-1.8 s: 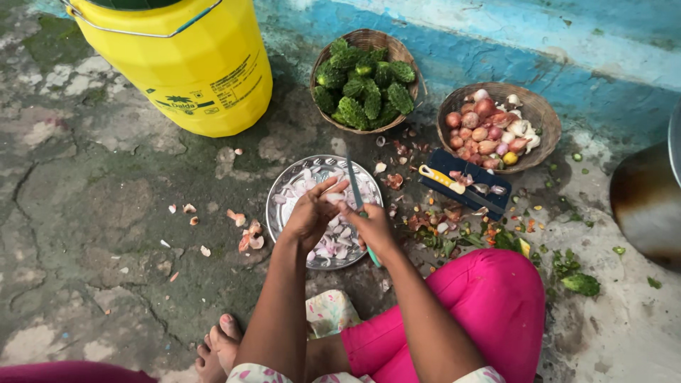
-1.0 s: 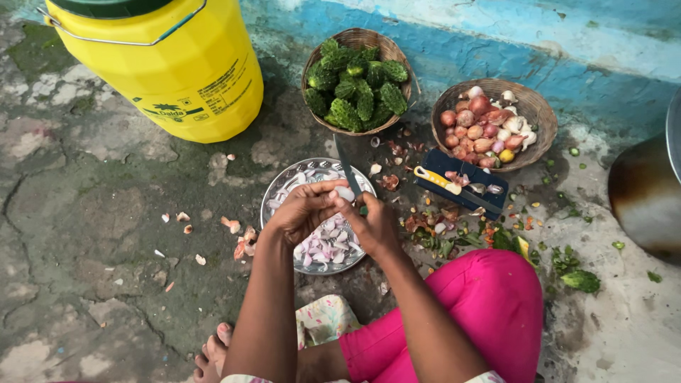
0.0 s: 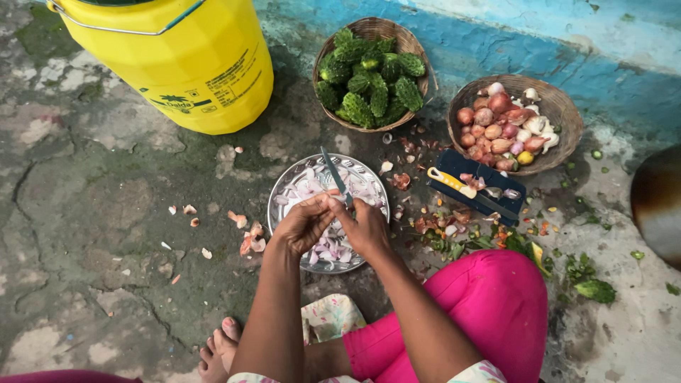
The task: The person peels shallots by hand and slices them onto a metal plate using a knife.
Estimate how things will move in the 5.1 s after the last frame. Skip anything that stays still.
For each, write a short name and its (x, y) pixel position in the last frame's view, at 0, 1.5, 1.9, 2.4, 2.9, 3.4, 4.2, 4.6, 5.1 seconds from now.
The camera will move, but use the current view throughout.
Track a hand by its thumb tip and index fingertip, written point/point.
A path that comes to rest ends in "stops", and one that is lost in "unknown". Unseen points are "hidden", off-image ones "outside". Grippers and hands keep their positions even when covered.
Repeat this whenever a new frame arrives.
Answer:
left hand: (324, 201)/(334, 193) (331, 195)/(326, 188) (332, 197)/(340, 189) (331, 197)/(331, 189) (332, 194)/(337, 189) (339, 191)/(333, 188) (335, 197)/(338, 194) stops
right hand: (331, 204)/(351, 218) (342, 199)/(349, 229) (335, 204)/(351, 217) (335, 200)/(343, 220) (339, 201)/(352, 216) (344, 201)/(351, 230) (342, 202)/(349, 224) (347, 202)/(357, 217) (348, 202)/(357, 222)

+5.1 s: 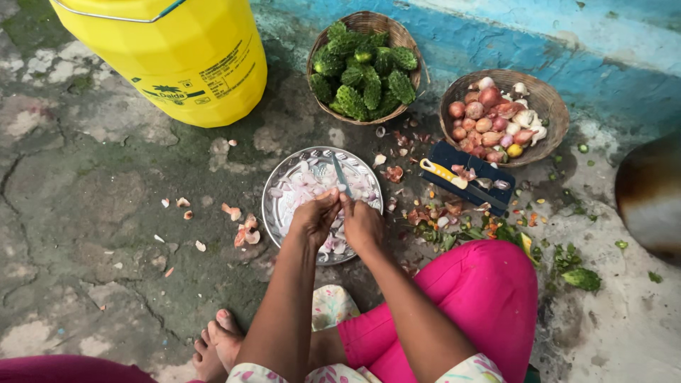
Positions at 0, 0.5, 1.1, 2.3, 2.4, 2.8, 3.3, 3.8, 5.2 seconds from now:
knife with teal handle: (348, 195) (350, 221) (391, 206) (368, 184) (363, 187) (364, 184) (352, 184) (362, 184) (348, 182)
left hand: (332, 193)/(335, 191) (335, 199)/(337, 196) (360, 217)/(361, 209) (352, 190)/(360, 179) (348, 192)/(354, 181) (343, 189)/(350, 174) (339, 184)/(341, 173) (342, 188)/(350, 175) (339, 186)/(344, 177)
right hand: (343, 193)/(353, 214) (346, 204)/(348, 230) (375, 210)/(379, 216) (359, 187)/(363, 206) (357, 186)/(358, 204) (351, 187)/(363, 204) (353, 186)/(351, 212) (350, 188)/(361, 204) (354, 178)/(357, 212)

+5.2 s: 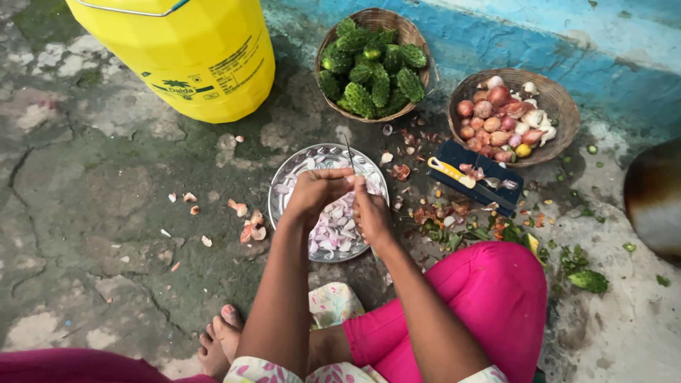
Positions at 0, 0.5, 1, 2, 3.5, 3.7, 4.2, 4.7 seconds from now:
knife with teal handle: (354, 179) (356, 180) (347, 182) (358, 187) (352, 206) (352, 208) (356, 196) (355, 196)
peeled shallot piece: (352, 179) (348, 181) (344, 181) (347, 187) (346, 186) (345, 186) (344, 190) (346, 194)
left hand: (345, 182)/(350, 173) (342, 184)/(347, 178) (340, 182)/(342, 177) (336, 184)/(341, 181) (340, 183)/(345, 180) (340, 183)/(342, 183) (338, 182)/(343, 192) (345, 188)/(345, 198)
right hand: (360, 175)/(363, 209) (350, 181)/(352, 202) (351, 186)/(351, 218) (348, 194)/(365, 203) (348, 190)/(346, 217) (351, 188)/(352, 219) (346, 197)/(360, 210) (343, 206)/(364, 207)

